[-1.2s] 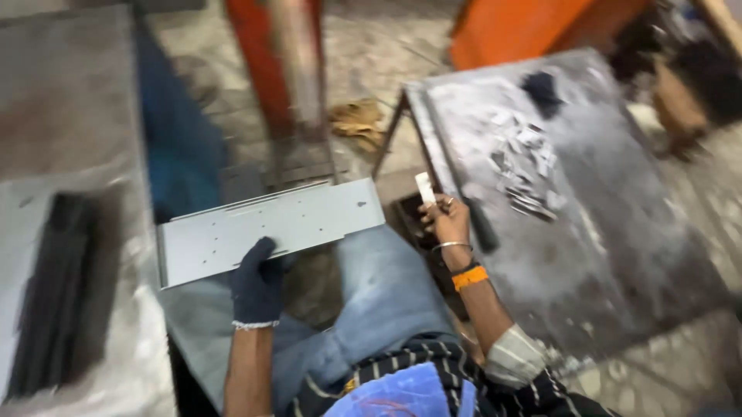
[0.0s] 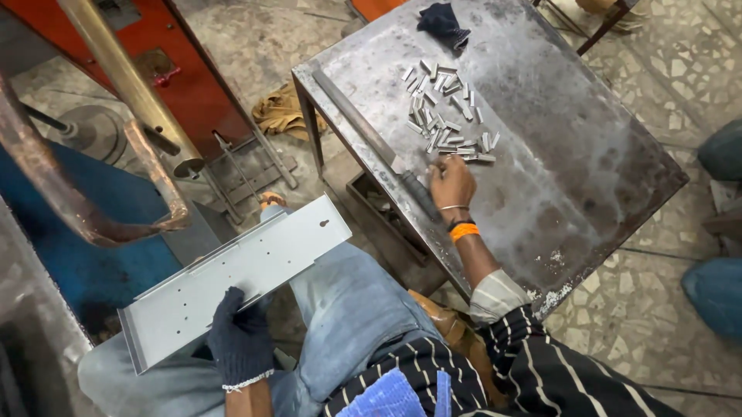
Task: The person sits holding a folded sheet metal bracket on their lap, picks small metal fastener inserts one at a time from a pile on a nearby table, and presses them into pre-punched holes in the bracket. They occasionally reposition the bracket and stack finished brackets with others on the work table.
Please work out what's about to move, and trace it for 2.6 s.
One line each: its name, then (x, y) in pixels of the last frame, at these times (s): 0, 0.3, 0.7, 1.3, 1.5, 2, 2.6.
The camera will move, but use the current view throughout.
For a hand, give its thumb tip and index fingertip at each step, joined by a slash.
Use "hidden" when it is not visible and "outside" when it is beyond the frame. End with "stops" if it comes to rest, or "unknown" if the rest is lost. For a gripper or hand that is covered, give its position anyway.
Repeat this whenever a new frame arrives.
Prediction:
left hand: (238, 306)/(237, 296) (229, 309)/(233, 299) (230, 310)/(232, 300) (239, 308)/(237, 297) (235, 308)/(234, 297) (235, 306)/(236, 299) (254, 317)/(244, 304)
right hand: (429, 168)/(432, 166) (432, 171)/(433, 168) (445, 153)/(448, 150) (452, 168)/(453, 165) (452, 167)/(453, 163) (444, 191)/(446, 189) (439, 182)/(444, 179)

